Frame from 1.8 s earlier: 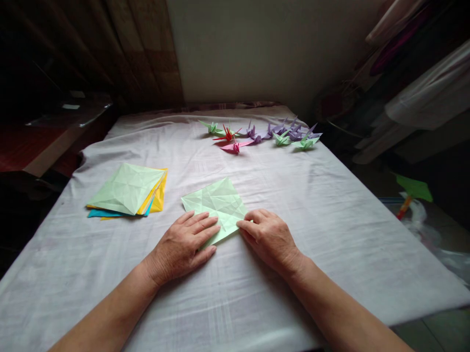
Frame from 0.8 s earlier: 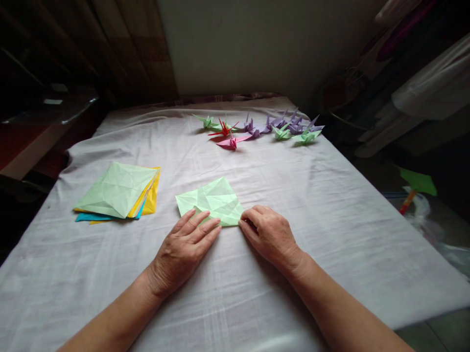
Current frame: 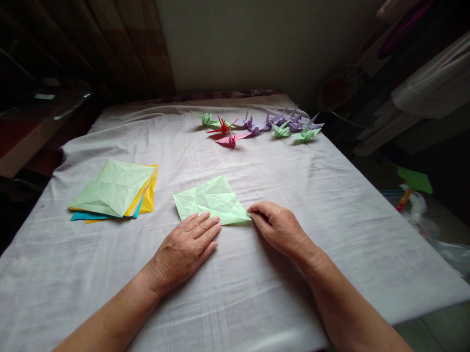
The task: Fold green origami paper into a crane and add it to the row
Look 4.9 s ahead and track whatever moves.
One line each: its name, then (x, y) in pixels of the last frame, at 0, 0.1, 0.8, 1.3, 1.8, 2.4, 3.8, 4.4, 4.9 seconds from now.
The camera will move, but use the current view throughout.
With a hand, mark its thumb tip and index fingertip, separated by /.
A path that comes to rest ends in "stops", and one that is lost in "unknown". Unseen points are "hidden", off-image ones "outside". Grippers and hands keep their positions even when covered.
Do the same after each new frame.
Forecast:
light green origami sheet: (210, 203) (210, 203) (210, 203) (210, 202) (210, 204) (210, 204) (212, 206) (210, 214) (215, 220)
left hand: (215, 242)/(223, 227) (215, 242)/(223, 227) (214, 241)/(224, 226) (212, 241)/(223, 228) (191, 241)/(200, 229) (195, 239)/(198, 222) (227, 253)/(228, 229) (198, 250)/(203, 246) (201, 255)/(211, 247)
right hand: (253, 214)/(246, 216) (251, 212)/(247, 213) (228, 221)/(234, 193) (244, 218)/(249, 189) (243, 218)/(249, 191) (242, 219)/(248, 192) (249, 220)/(232, 208) (238, 215)/(233, 218) (242, 226)/(239, 230)

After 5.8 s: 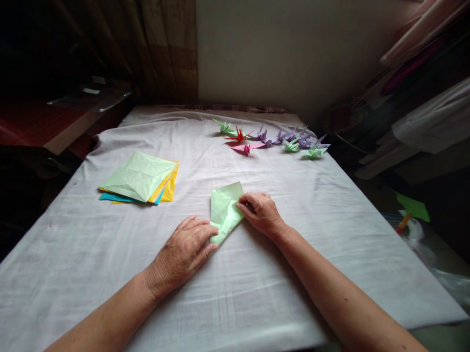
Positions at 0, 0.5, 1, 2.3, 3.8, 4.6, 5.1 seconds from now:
left hand: (213, 244)/(219, 234) (215, 245)/(224, 241) (216, 245)/(224, 240) (220, 247)/(228, 240) (207, 267)/(219, 259) (205, 202)/(224, 193) (202, 204)/(200, 206)
right hand: (238, 205)/(239, 206) (235, 204)/(238, 206) (234, 204)/(238, 206) (228, 224)/(235, 202) (247, 202)/(254, 189) (250, 213)/(241, 197) (249, 212)/(242, 202)

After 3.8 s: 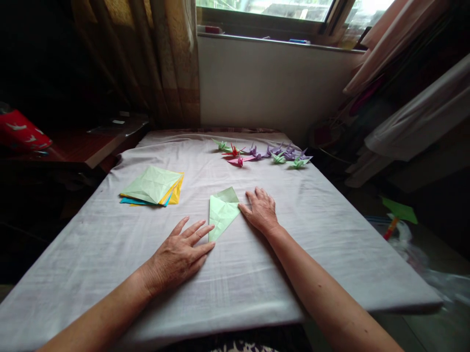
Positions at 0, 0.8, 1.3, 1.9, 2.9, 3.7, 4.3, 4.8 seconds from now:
light green origami sheet: (222, 212) (222, 218) (219, 208) (213, 209) (213, 209) (210, 209) (210, 204) (208, 203)
left hand: (206, 253)/(216, 248) (205, 204)/(220, 197) (202, 203)/(201, 206) (213, 228)/(215, 230) (221, 238)/(223, 219) (193, 229)/(204, 221) (209, 221)/(218, 217) (220, 236)/(224, 222)
right hand: (240, 204)/(246, 194) (242, 211)/(234, 198) (240, 209)/(234, 201) (233, 213)/(229, 211) (234, 213)/(229, 205) (227, 223)/(228, 229) (229, 219)/(230, 221) (227, 220)/(231, 223)

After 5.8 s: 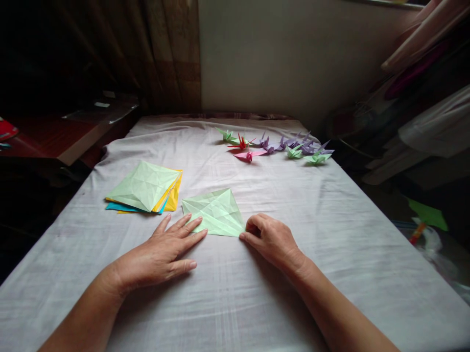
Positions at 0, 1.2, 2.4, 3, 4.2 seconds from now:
left hand: (195, 265)/(208, 233) (206, 225)/(211, 223) (210, 251)/(214, 242) (212, 249)/(218, 231) (217, 255)/(223, 241)
right hand: (243, 234)/(249, 234) (241, 227)/(234, 230) (235, 212)/(233, 213) (222, 210)/(220, 202) (231, 209)/(230, 185)

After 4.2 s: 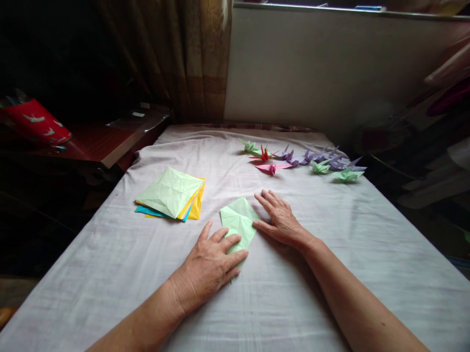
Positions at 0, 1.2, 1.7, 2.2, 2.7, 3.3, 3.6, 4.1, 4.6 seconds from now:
left hand: (241, 272)/(247, 257) (244, 257)/(249, 242) (222, 229)/(223, 212) (221, 229)/(221, 230) (240, 259)/(242, 260) (238, 258)/(233, 226) (233, 267)/(232, 228) (226, 239)/(223, 240) (233, 239)/(238, 235)
right hand: (253, 223)/(253, 197) (252, 255)/(245, 243) (249, 266)/(245, 239) (270, 244)/(261, 230) (262, 252)/(251, 245) (273, 255)/(262, 243) (264, 250)/(256, 248) (262, 251)/(261, 255) (262, 245)/(263, 249)

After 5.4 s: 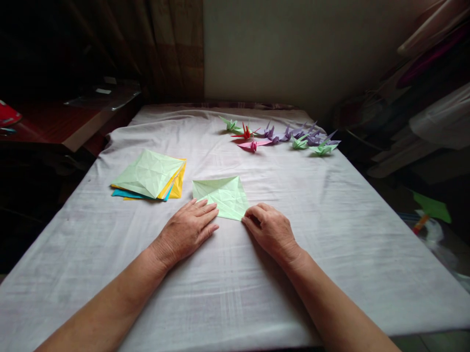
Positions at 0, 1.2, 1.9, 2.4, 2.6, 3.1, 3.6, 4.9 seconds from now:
light green origami sheet: (222, 198) (220, 196) (221, 197) (221, 198) (221, 198) (220, 197) (226, 198) (244, 200)
left hand: (217, 227)/(221, 213) (230, 242)/(233, 219) (198, 229)/(208, 214) (199, 228)/(205, 214) (199, 228)/(204, 214) (202, 227)/(200, 217) (217, 226)/(205, 216) (231, 223)/(231, 226)
right hand: (245, 217)/(246, 220) (246, 218)/(249, 221) (247, 218)/(251, 222) (248, 218)/(251, 219) (252, 220)/(251, 218) (253, 220)/(251, 218) (248, 232)/(247, 232) (263, 204)/(260, 206)

